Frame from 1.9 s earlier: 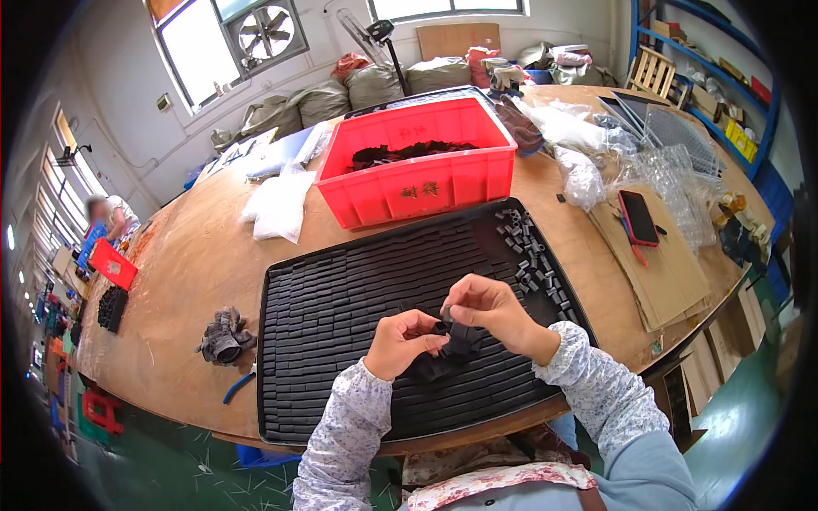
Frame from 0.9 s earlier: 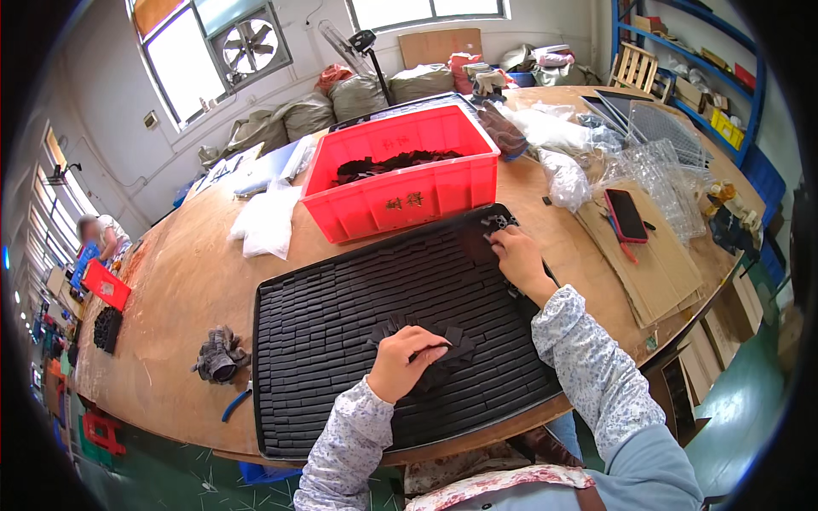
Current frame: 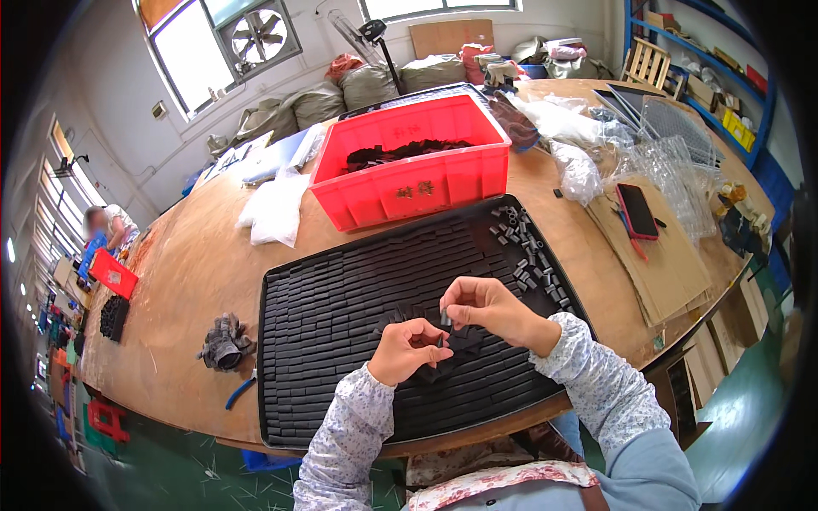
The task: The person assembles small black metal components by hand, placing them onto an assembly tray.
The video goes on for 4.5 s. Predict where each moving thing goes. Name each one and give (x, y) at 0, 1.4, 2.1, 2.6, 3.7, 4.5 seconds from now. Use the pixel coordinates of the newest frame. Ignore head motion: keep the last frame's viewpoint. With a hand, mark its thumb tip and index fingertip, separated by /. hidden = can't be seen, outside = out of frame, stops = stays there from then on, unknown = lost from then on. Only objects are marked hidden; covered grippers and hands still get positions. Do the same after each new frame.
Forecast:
flat black sleeve piece: (441, 341) (492, 239) hidden hidden hidden hidden
flat black sleeve piece: hidden hidden (403, 332) (425, 330) (430, 324) (432, 326)
small grey metal clip: hidden hidden (477, 271) (439, 309) (432, 312) hidden
left hand: (449, 350)/(444, 341) (450, 348)/(448, 338) (407, 325)/(403, 323) (425, 332)/(416, 328) (433, 336)/(428, 314) (435, 341)/(432, 333)
right hand: (449, 311)/(448, 309) (499, 245)/(493, 238) (478, 274)/(480, 267) (441, 319)/(425, 295) (436, 321)/(435, 308) (436, 327)/(435, 316)

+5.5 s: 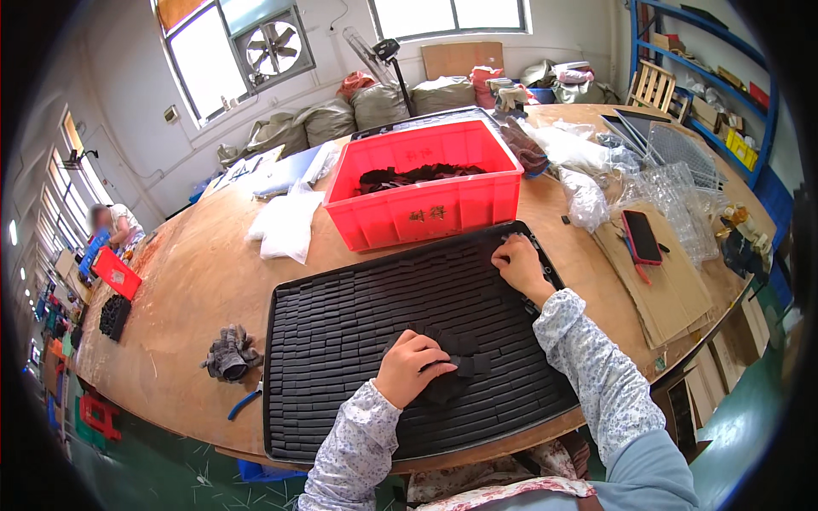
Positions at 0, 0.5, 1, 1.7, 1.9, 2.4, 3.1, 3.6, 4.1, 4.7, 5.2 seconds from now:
flat black sleeve piece: hidden (420, 340) (428, 345) (446, 349) (480, 257) (504, 240) hidden hidden hidden hidden hidden
small grey metal clip: hidden (508, 250) (452, 323) hidden hidden hidden hidden hidden hidden hidden hidden
flat black sleeve piece: hidden hidden hidden hidden hidden (429, 337) (440, 346) (440, 346) (444, 343) (497, 249) hidden
small grey metal clip: hidden hidden hidden hidden hidden hidden (514, 240) (475, 282) hidden hidden hidden
flat black sleeve piece: hidden hidden hidden hidden hidden hidden hidden hidden hidden (445, 350) (421, 345)
left hand: (451, 370)/(445, 359) (427, 345)/(423, 341) (431, 354)/(427, 343) (439, 349)/(446, 342) (440, 341)/(432, 321) (433, 347)/(436, 328) (444, 352)/(437, 346) (442, 358)/(438, 348) (444, 351)/(445, 342) (451, 355)/(450, 347) (434, 348)/(435, 341)
right hand: (501, 258)/(496, 253) (508, 255)/(508, 247) (457, 324)/(457, 315) (453, 344)/(446, 337) (483, 257)/(486, 253) (506, 254)/(502, 248) (520, 267)/(514, 252) (477, 288)/(477, 279) (453, 344)/(449, 337) (499, 255)/(496, 248) (515, 273)/(517, 263)

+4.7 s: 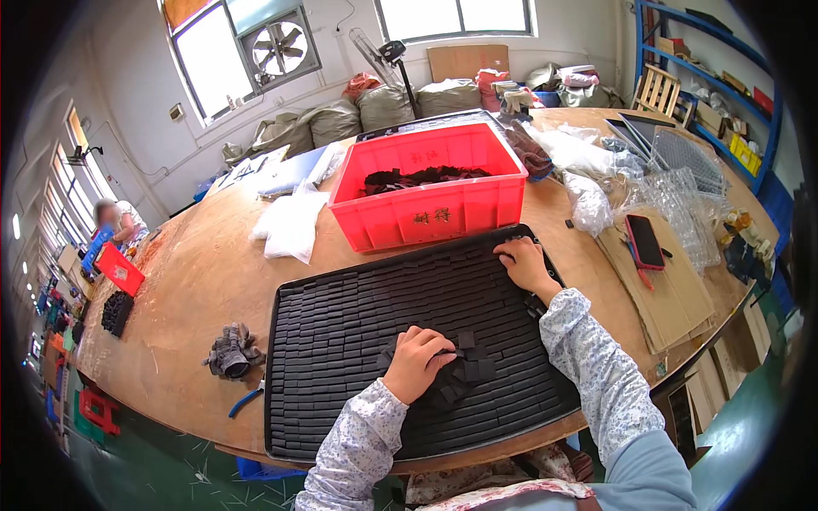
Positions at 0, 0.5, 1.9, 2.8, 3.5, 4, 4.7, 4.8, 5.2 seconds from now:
flat black sleeve piece: (446, 353) (423, 347) (428, 353) (436, 349) (492, 241) hidden hidden hidden hidden
small grey metal clip: hidden (519, 270) (440, 343) (443, 344) hidden hidden hidden hidden hidden
small grey metal clip: hidden hidden hidden hidden hidden hidden (460, 318) (445, 334) (441, 340)
left hand: (452, 358)/(452, 349) (436, 351)/(436, 343) (440, 362)/(434, 350) (440, 357)/(438, 344) (447, 357)/(444, 341) (449, 348)/(447, 339) (444, 348)/(440, 343) (442, 350)/(438, 344) (447, 356)/(443, 347)
right hand: (501, 258)/(499, 251) (518, 277)/(520, 267) (447, 340)/(447, 332) (447, 338)/(449, 333) (493, 240)/(495, 237) (511, 248)/(507, 241) (464, 321)/(465, 314) (449, 333)/(448, 325) (445, 341)/(443, 336)

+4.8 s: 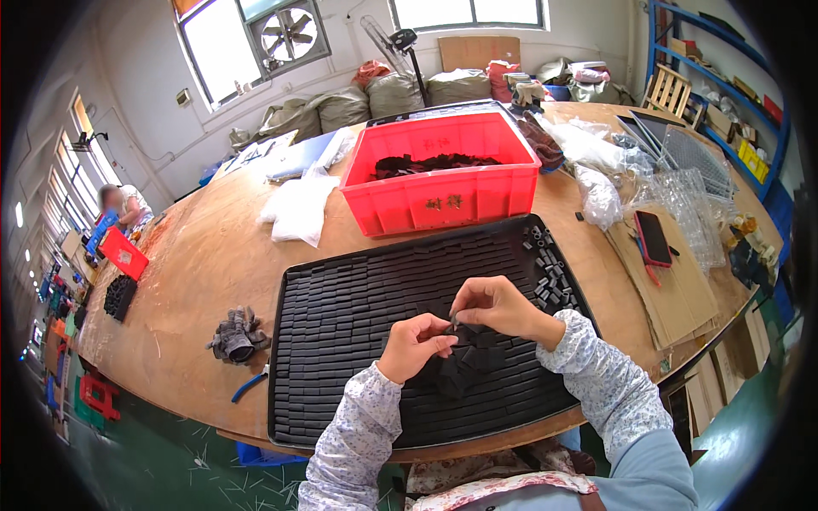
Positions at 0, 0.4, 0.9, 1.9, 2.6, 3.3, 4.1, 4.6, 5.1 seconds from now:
flat black sleeve piece: (450, 332) (451, 333) (500, 228) hidden hidden hidden hidden hidden hidden
flat black sleeve piece: hidden hidden hidden (484, 369) (519, 414) (527, 414) hidden hidden hidden
small grey metal clip: hidden hidden hidden (593, 372) (533, 413) hidden hidden hidden hidden
flat black sleeve piece: hidden hidden hidden hidden hidden hidden (498, 373) (514, 399) (527, 404)
small grey metal clip: hidden hidden hidden hidden hidden hidden (582, 341) (570, 361) hidden
left hand: (451, 337)/(448, 330) (456, 343)/(452, 334) (460, 346)/(456, 326) (484, 380)/(486, 363) (523, 425)/(513, 417) (530, 423)/(522, 417) (498, 381)/(489, 380) (519, 409)/(514, 406) (526, 414)/(525, 397)
right hand: (459, 320)/(459, 311) (456, 327)/(453, 322) (501, 227)/(505, 223) (593, 371)/(594, 365) (536, 409)/(535, 403) (538, 415)/(541, 409) (579, 352)/(583, 340) (571, 369)/(576, 359) (537, 405)/(527, 398)

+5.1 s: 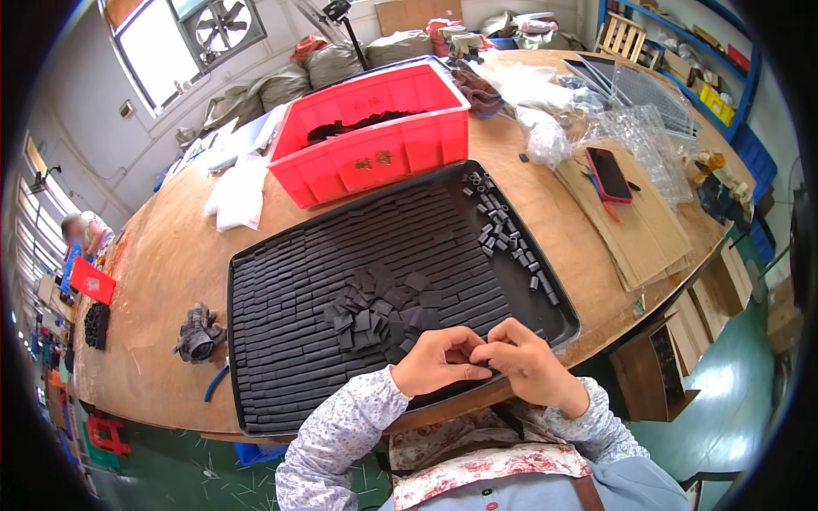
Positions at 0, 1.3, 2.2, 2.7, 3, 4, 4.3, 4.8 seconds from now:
flat black sleeve piece: (486, 363) (535, 323) hidden hidden hidden hidden hidden hidden
small grey metal clip: hidden hidden (492, 330) (475, 346) hidden hidden hidden hidden
flat black sleeve piece: hidden hidden hidden hidden hidden (451, 329) (471, 351) (480, 361)
small grey metal clip: hidden hidden hidden hidden hidden (544, 294) (551, 300) (525, 326)
left hand: (487, 373)/(484, 354) (432, 323)/(424, 302) (472, 364)/(460, 343) (474, 369)/(461, 339) (478, 370)/(468, 337) (452, 335)/(444, 336) (476, 363)/(474, 352) (484, 375)/(485, 357)
right hand: (497, 362)/(482, 356) (545, 312)/(549, 312) (496, 331)/(497, 323) (481, 346)/(481, 340) (486, 360)/(485, 353) (550, 307)/(549, 295) (555, 306)/(554, 295) (496, 368)/(481, 362)

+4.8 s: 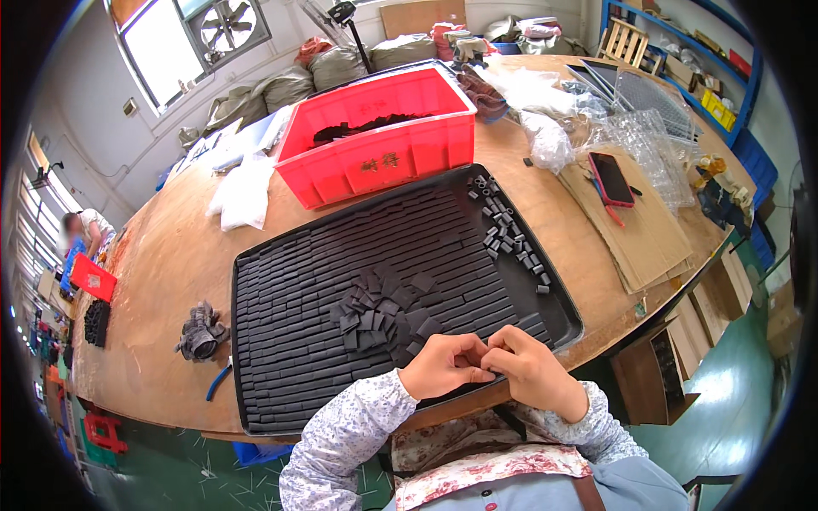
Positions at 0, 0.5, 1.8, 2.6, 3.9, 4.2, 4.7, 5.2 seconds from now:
small grey metal clip: (529, 327) (497, 355) hidden hidden hidden hidden hidden hidden
flat black sleeve piece: hidden hidden (430, 334) (472, 354) hidden hidden hidden hidden
small grey metal clip: hidden hidden (539, 286) (478, 350) hidden hidden hidden hidden
flat black sleeve piece: hidden hidden hidden hidden (424, 333) (450, 341) (464, 351) (460, 346)
small grey metal clip: hidden hidden hidden hidden (544, 285) (536, 298) (476, 340) (466, 345)
left hand: (488, 376)/(489, 358) (486, 373)/(485, 358) (449, 345)/(439, 330) (474, 369)/(469, 356) (445, 341)/(425, 329) (452, 341)/(441, 339) (465, 365)/(461, 355) (465, 362)/(464, 347)
right hand: (500, 368)/(486, 362) (501, 349)/(496, 333) (547, 294)/(540, 286) (480, 355)/(482, 344) (551, 294)/(546, 284) (540, 304)/(538, 294) (481, 343)/(486, 333) (478, 354)/(467, 343)

